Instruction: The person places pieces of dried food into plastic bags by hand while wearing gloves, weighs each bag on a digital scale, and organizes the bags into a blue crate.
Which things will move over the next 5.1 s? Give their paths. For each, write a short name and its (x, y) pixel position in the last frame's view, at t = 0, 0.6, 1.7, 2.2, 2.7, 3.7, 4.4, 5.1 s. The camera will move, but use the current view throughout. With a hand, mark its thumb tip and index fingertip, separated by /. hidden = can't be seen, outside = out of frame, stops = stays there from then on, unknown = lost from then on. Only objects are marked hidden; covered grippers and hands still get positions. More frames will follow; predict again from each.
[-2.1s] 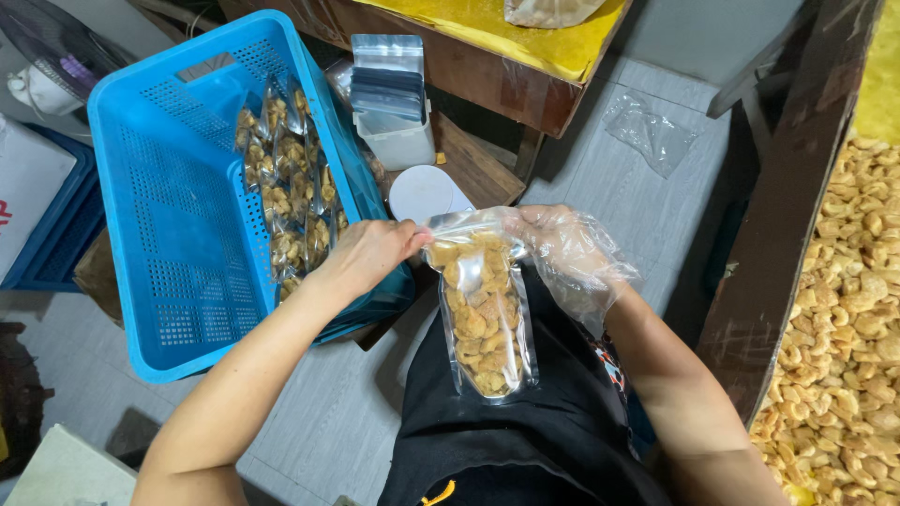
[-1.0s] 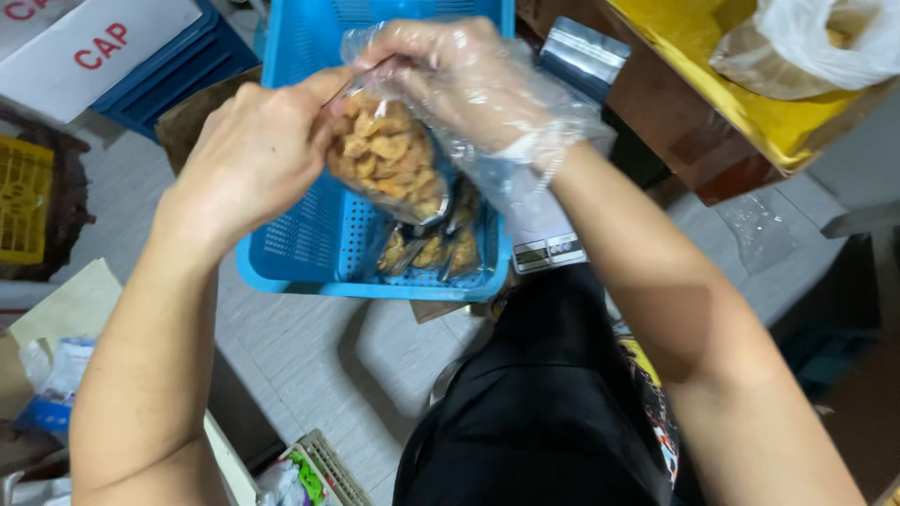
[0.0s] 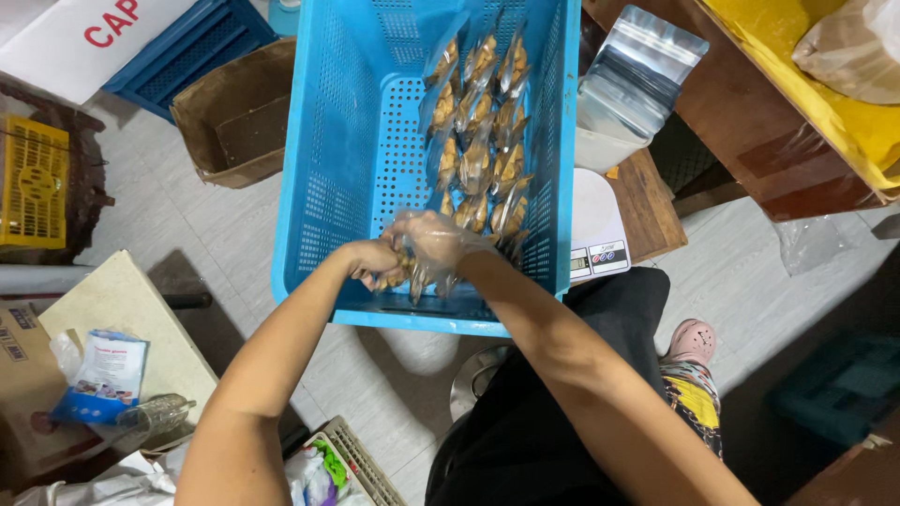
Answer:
filled clear zip pouch of dried food: (395, 264) (409, 268) (688, 274) (688, 274) (688, 274) hidden hidden hidden
silver-backed clear zip pouch: hidden hidden hidden (579, 139) (577, 131) outside outside outside
left hand: (399, 278)/(405, 275) (403, 267)/(414, 222) (614, 77)/(602, 42) (585, 135)/(541, 123) (562, 125)/(553, 116) outside outside outside
right hand: (417, 251)/(389, 238) (440, 211)/(419, 203) (666, 163)/(656, 146) (731, 175)/(719, 157) (739, 181)/(731, 164) outside outside outside

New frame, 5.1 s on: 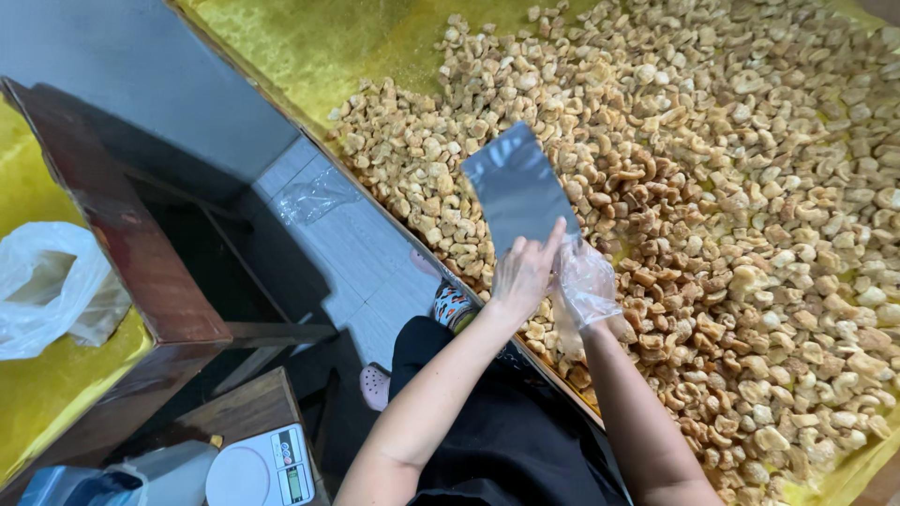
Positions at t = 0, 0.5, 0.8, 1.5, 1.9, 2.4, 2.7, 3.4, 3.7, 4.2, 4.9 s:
silver-backed clear zip pouch: (519, 191) (512, 218) (526, 207) (548, 248) (545, 252) (540, 248) (543, 243) (560, 248) (554, 248) (527, 229) (465, 209)
left hand: (537, 262)/(563, 224) (512, 265)/(526, 216) (538, 256)/(525, 214) (468, 229)/(468, 216) (471, 231)/(470, 228) (480, 219)/(469, 227) (471, 223)/(464, 197) (474, 222)/(478, 232) (469, 212)/(457, 202) (505, 237)/(522, 228) (433, 230)/(445, 182)
right hand: (563, 251)/(562, 261) (558, 261)/(558, 255) (543, 260)/(549, 232) (609, 277)/(613, 254) (614, 295)/(596, 254) (607, 279)/(601, 266) (612, 278)/(606, 269) (630, 272)/(625, 266) (612, 269)/(608, 266) (541, 229)/(524, 214) (513, 196)/(531, 137)

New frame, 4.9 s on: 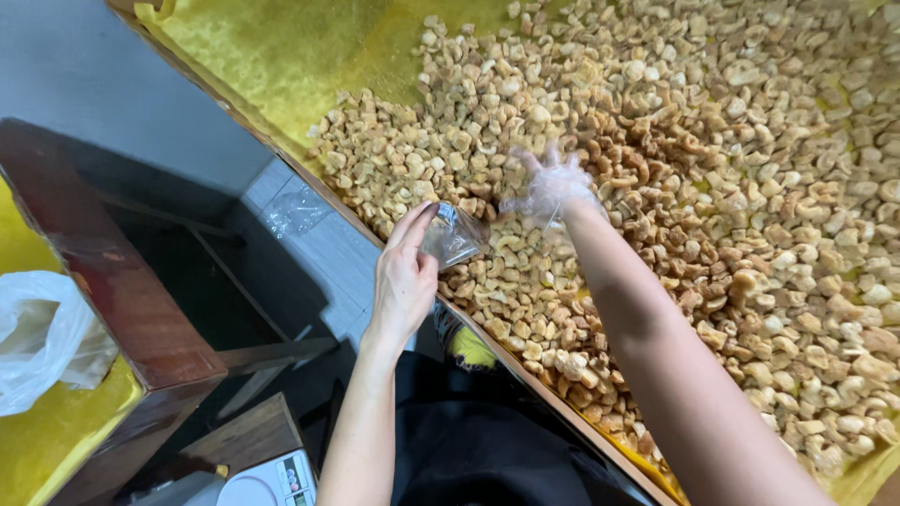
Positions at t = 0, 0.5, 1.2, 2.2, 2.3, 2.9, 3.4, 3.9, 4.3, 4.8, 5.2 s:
silver-backed clear zip pouch: (454, 236) (466, 251) (491, 253) (567, 237) (564, 244) (488, 237) (485, 248) (496, 251) (558, 269) stops
handful of dried food pieces: hidden hidden hidden hidden hidden hidden (551, 302) (605, 301) (619, 226) (558, 247) (548, 251)
left hand: (422, 260)/(431, 209) (435, 269)/(450, 220) (466, 271)/(481, 220) (555, 263)/(549, 202) (555, 258)/(550, 204) (472, 254)/(472, 202) (462, 258)/(467, 206) (476, 274)/(481, 213) (535, 283)/(539, 221) (543, 276)/(544, 234) (531, 279)/(539, 228)
right hand: (504, 211)/(519, 148) (525, 267)/(528, 229) (576, 257)/(578, 239) (659, 230)/(636, 178) (662, 234)/(596, 191) (526, 334)/(533, 263) (546, 320)/(532, 273) (600, 284)/(585, 274) (648, 209)/(621, 182) (576, 201)/(591, 169) (595, 203)/(566, 188)

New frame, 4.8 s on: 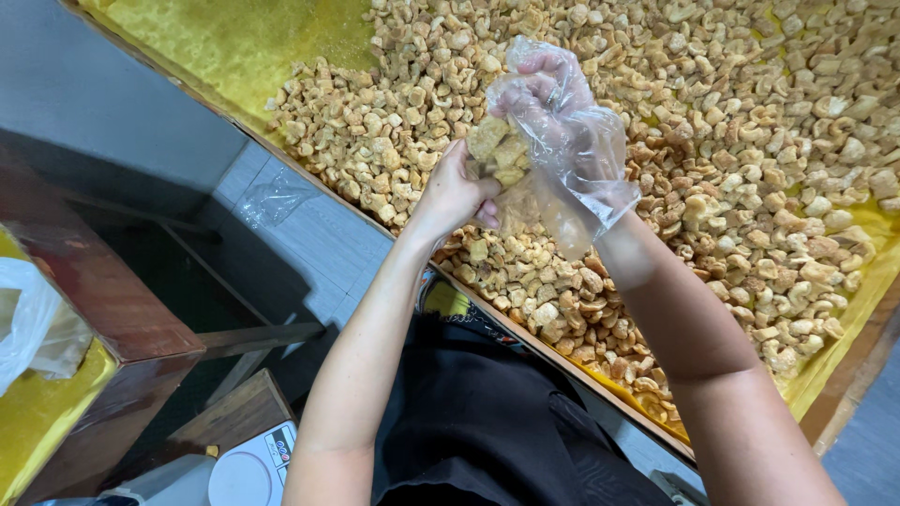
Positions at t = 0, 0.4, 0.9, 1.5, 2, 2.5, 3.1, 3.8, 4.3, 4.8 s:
silver-backed clear zip pouch: (509, 180) (507, 183) (478, 176) (469, 177) (468, 169) (483, 169) (486, 186) (459, 179) (448, 183) (449, 183)
handful of dried food pieces: (501, 145) (500, 166) hidden hidden hidden hidden hidden hidden hidden hidden
handful of dried food pieces: hidden hidden hidden (551, 265) (577, 195) (487, 133) (482, 174) hidden hidden hidden
left hand: (495, 187)/(494, 148) (486, 193)/(491, 145) (456, 185)/(461, 139) (447, 194)/(453, 142) (452, 203)/(452, 126) (478, 199)/(467, 134) (463, 187)/(469, 140) (433, 185)/(446, 147) (416, 185)/(429, 144) (416, 176)/(429, 137)
right hand: (510, 92)/(523, 61) (523, 82)/(497, 76) (541, 252)/(550, 212) (528, 234)/(536, 243) (571, 190)/(565, 182) (506, 81)/(500, 65) (499, 120)/(511, 108) (531, 140)/(526, 123) (524, 205)/(512, 192) (552, 140)/(535, 125)

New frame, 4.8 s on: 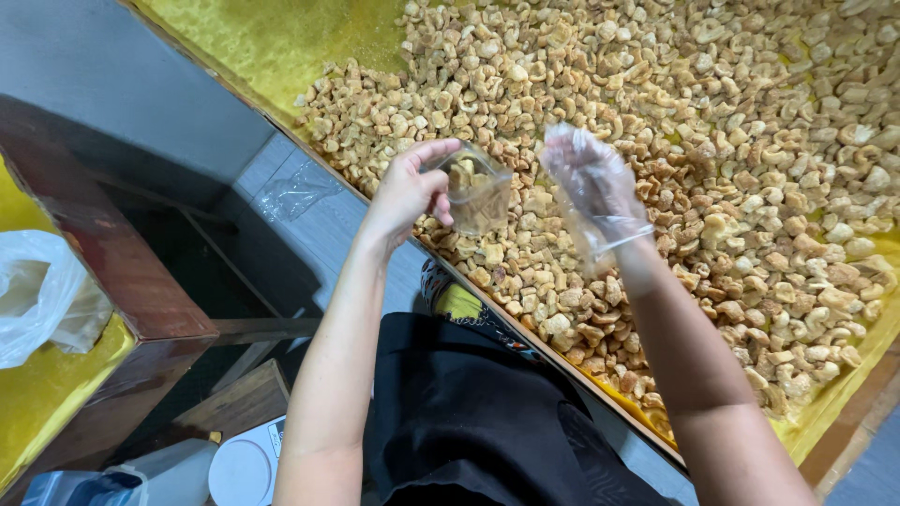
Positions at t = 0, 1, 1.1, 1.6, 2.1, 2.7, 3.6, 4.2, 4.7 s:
silver-backed clear zip pouch: (474, 190) (271, 332) (228, 388) outside outside outside outside outside outside
left hand: (444, 180)/(458, 144) (243, 369)/(238, 316) (206, 428)/(193, 376) outside outside outside outside outside outside
right hand: (580, 154)/(564, 138) (297, 265)/(294, 253) (260, 303)/(258, 291) (192, 465)/(176, 460) (185, 490)/(173, 487) (197, 480)/(191, 476) (211, 468)/(204, 464) (208, 465)/(208, 465) (174, 483)/(158, 485)

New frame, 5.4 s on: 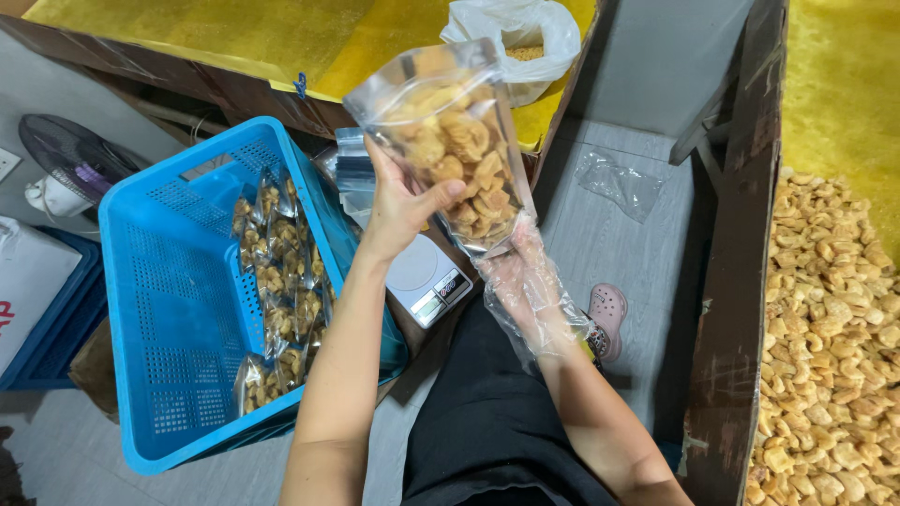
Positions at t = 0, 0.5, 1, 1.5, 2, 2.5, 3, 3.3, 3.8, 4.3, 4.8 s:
silver-backed clear zip pouch: (450, 148) (507, 159) (660, 185) outside (871, 366) (855, 369) (851, 367) (847, 364) (895, 377) outside (720, 436)
left hand: (461, 190)/(382, 107) (524, 210)/(458, 126) (677, 240)/(656, 154) (869, 368)/(883, 273) (834, 394)/(855, 298) (818, 397)/(854, 304) (816, 396)/(857, 304) (816, 399)/(855, 305) (858, 406)/outside outside/(871, 342) (780, 380)/(758, 358)
right hand: (523, 225)/(507, 207) (559, 233)/(535, 214) (694, 271)/(667, 257) outside (822, 451)/(824, 442) outside outside outside outside outside (786, 409)/(789, 387)

